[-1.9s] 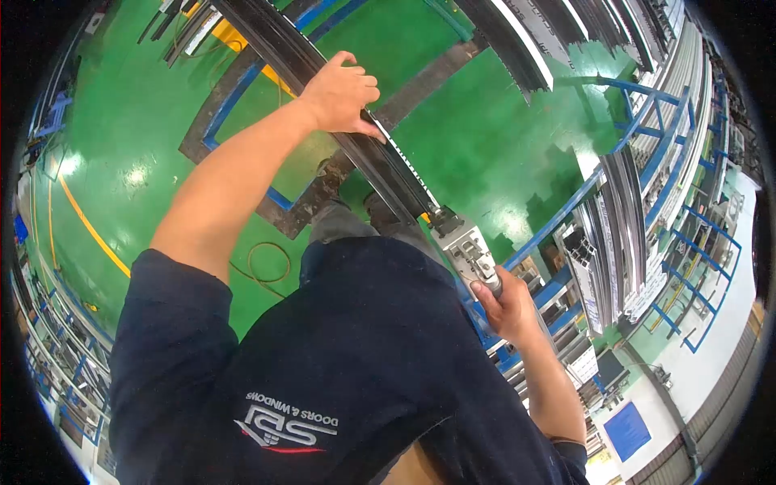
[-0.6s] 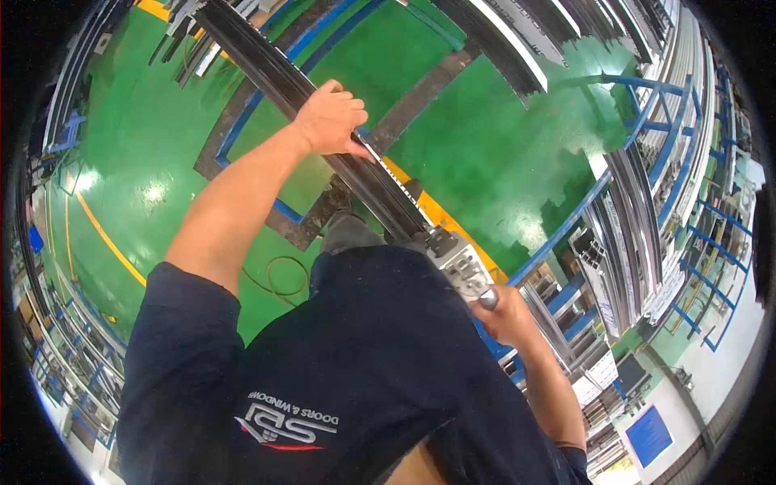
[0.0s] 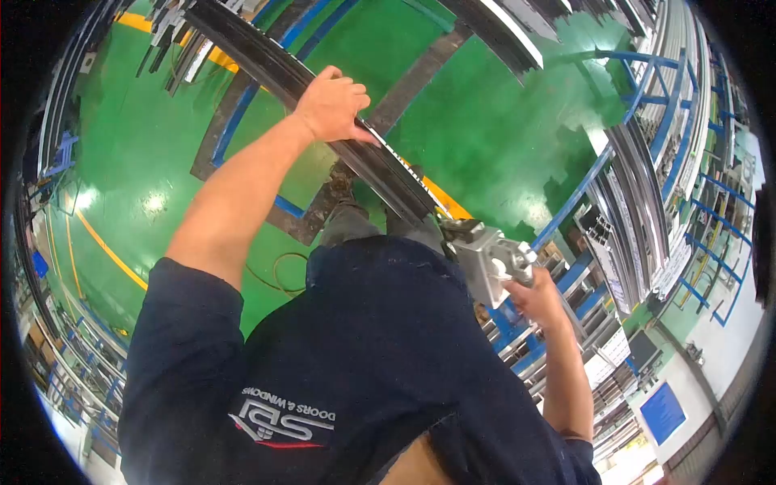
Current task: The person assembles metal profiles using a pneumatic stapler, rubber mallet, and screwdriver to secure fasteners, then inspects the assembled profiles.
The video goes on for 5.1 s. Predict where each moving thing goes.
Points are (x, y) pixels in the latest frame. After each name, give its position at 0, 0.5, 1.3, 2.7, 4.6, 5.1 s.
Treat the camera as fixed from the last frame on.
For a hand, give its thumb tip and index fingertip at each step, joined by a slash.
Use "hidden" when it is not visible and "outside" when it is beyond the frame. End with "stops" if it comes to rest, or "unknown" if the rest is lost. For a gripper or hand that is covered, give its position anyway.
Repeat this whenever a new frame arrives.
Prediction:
long black metal profile: (315, 107) (322, 109) (302, 89) (288, 125) (288, 103) (288, 103)
silver pneumatic tool: (487, 261) (484, 287) hidden (462, 293) hidden (494, 316)
left hand: (370, 142)/(354, 111) (367, 140)/(352, 109) (310, 107)/(292, 81) (241, 100)/(264, 86) unknown
right hand: (501, 296)/(505, 295) (477, 311)/(477, 313) (436, 241)/(441, 245) (450, 300)/(448, 303) outside (479, 338)/(476, 341)

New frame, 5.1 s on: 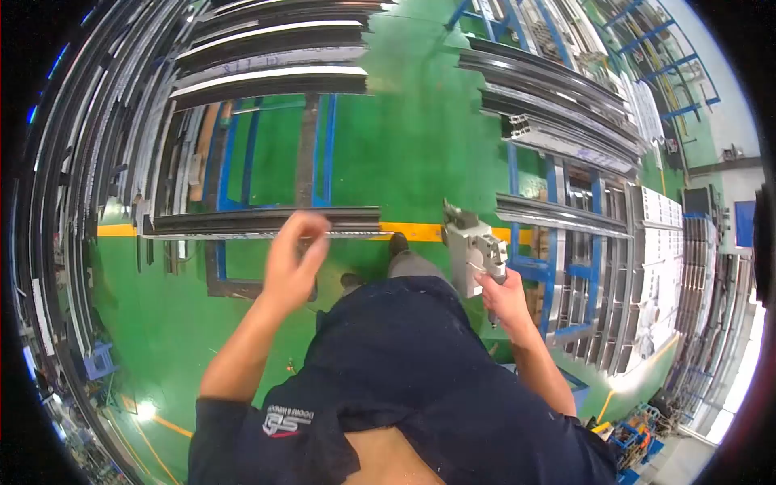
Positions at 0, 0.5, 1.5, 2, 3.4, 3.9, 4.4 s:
long black metal profile: (257, 224) (257, 224) (257, 224) (267, 237) (292, 239) stops
silver pneumatic tool: (473, 252) (472, 277) (464, 277) (453, 245) (415, 231) (420, 233) (427, 238)
left hand: (330, 258)/(326, 243) (441, 227)/(447, 215) (412, 222)/(399, 192) (222, 226)/(232, 229) (227, 234)/(232, 228) (223, 232)/(234, 221) (224, 231)/(234, 219)
right hand: (477, 279)/(480, 284) (500, 327)/(494, 336) (496, 327)/(498, 338) (476, 270)/(481, 267) (445, 244)/(446, 235) (451, 247)/(452, 243) (461, 251)/(456, 244)

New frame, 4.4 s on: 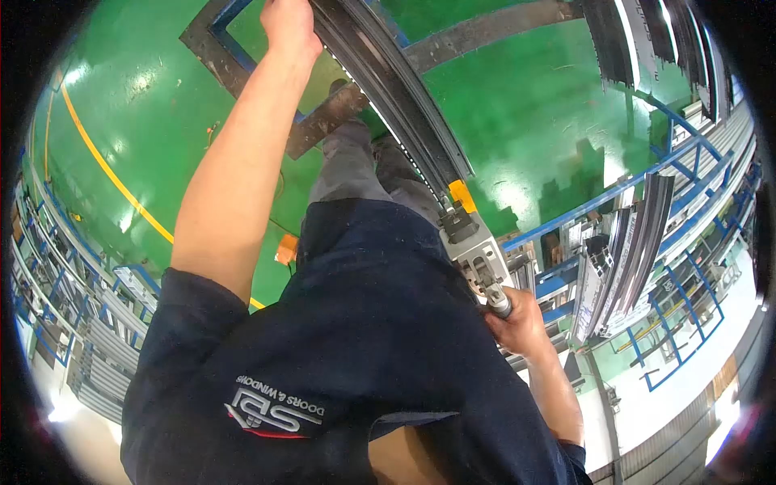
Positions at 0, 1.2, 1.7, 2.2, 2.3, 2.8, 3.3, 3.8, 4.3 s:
long black metal profile: (352, 55) (358, 55) (359, 55) (353, 53) (352, 46) (360, 42) (356, 42) (359, 37) (363, 28)
silver pneumatic tool: (475, 257) (468, 252) (471, 250) (472, 249) (472, 245) (466, 248) (465, 248) stops
right hand: (483, 313)/(485, 299) (480, 306)/(485, 299) (474, 308)/(481, 299) (478, 298)/(490, 292) (477, 291)/(491, 287) (462, 282)/(490, 238) (466, 284)/(479, 261) (458, 286)/(470, 271) (461, 286)/(474, 272)

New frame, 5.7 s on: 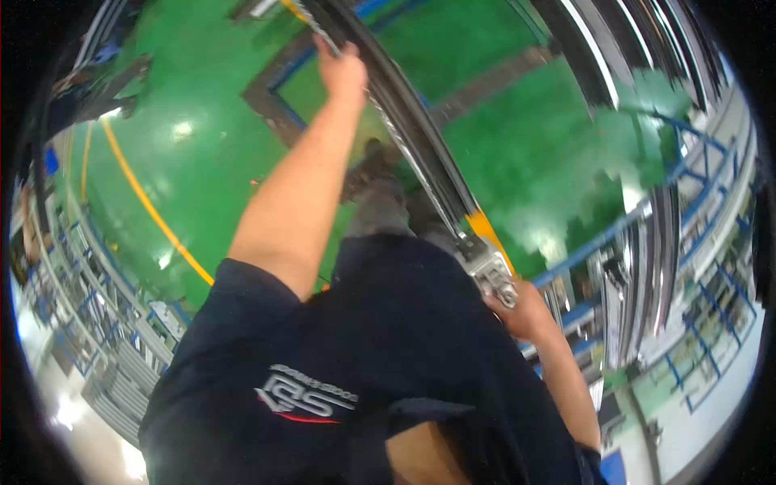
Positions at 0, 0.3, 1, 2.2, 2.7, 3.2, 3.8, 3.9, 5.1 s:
long black metal profile: (388, 95) (380, 88) (371, 86) (414, 98) stops
silver pneumatic tool: (487, 267) (486, 271) (505, 297) (450, 405) (412, 438) (406, 440) (405, 436) (405, 434) (406, 428)
left hand: (350, 44)/(319, 34) (352, 43)/(327, 32) (339, 32)/(340, 22) (455, 327)/(484, 306) (438, 455)/(448, 440) (424, 456)/(437, 443) (420, 446)/(432, 429) (419, 448)/(432, 430) (416, 435)/(429, 418)
right hand: (480, 302)/(493, 289) (480, 305)/(491, 289) (495, 318)/(495, 317) (414, 434)/(413, 423) (382, 460)/(379, 450) (381, 458)/(376, 452) (384, 455)/(378, 451) (386, 453)/(379, 450) (392, 448)/(385, 445)

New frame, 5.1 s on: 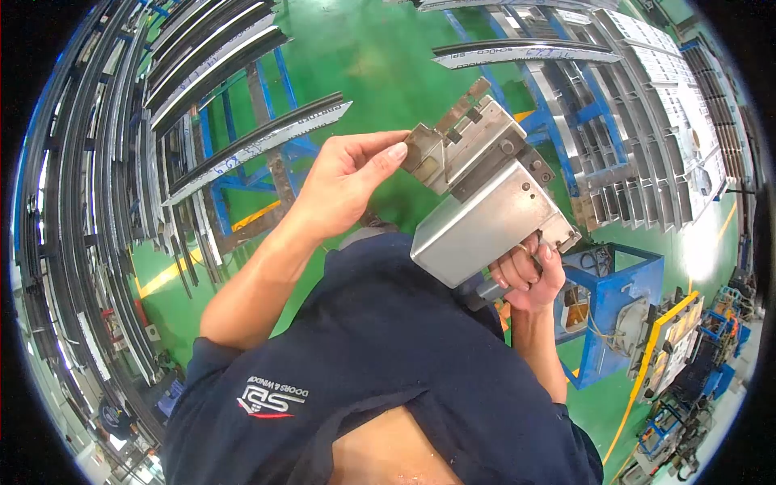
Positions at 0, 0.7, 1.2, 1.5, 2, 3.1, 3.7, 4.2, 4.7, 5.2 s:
silver pneumatic tool: (487, 196) (409, 127) (415, 99) (391, 87) (371, 90) (364, 95) stops
left hand: (404, 148)/(417, 138) (337, 119)/(353, 110) (263, 151)/(243, 117) (252, 164)/(241, 136) (252, 165)/(239, 137) (251, 166)/(238, 135) (251, 165)/(239, 135) (253, 168)/(241, 137) (252, 168)/(241, 135) (251, 160)/(241, 139)
right hand: (550, 245)/(530, 251) (469, 168)/(460, 175) (428, 111)/(443, 109) (401, 90)/(411, 83) (376, 92)/(390, 81) (370, 94)/(380, 84) (369, 90)/(377, 82) stops

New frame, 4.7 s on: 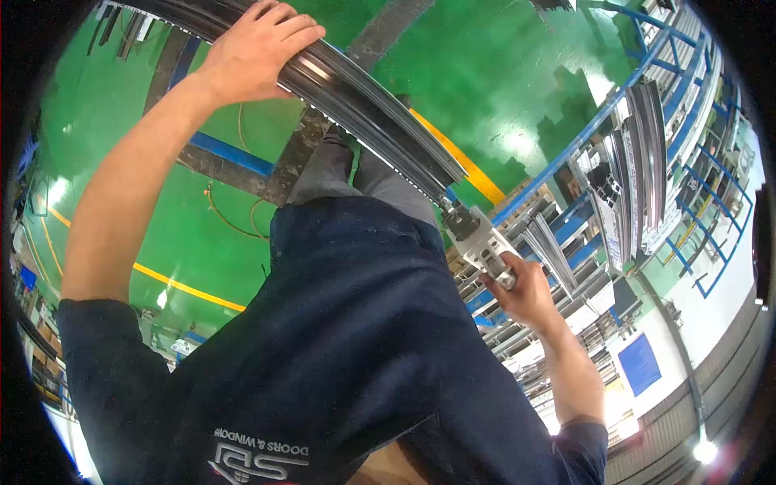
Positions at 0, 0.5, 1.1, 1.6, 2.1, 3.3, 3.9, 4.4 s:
long black metal profile: (301, 67) (305, 66) (301, 66) (305, 67) (305, 66) (308, 63) (313, 66) (324, 65)
silver pneumatic tool: (480, 244) (481, 241) (486, 236) (487, 235) (491, 228) (496, 220) (517, 255) (476, 256)
right hand: (483, 280)/(496, 270) (488, 279)/(497, 272) (494, 273)/(503, 261) (497, 270)/(504, 257) (502, 265)/(507, 251) (506, 263)/(515, 245) (509, 282)/(515, 269) (476, 279)/(476, 263)

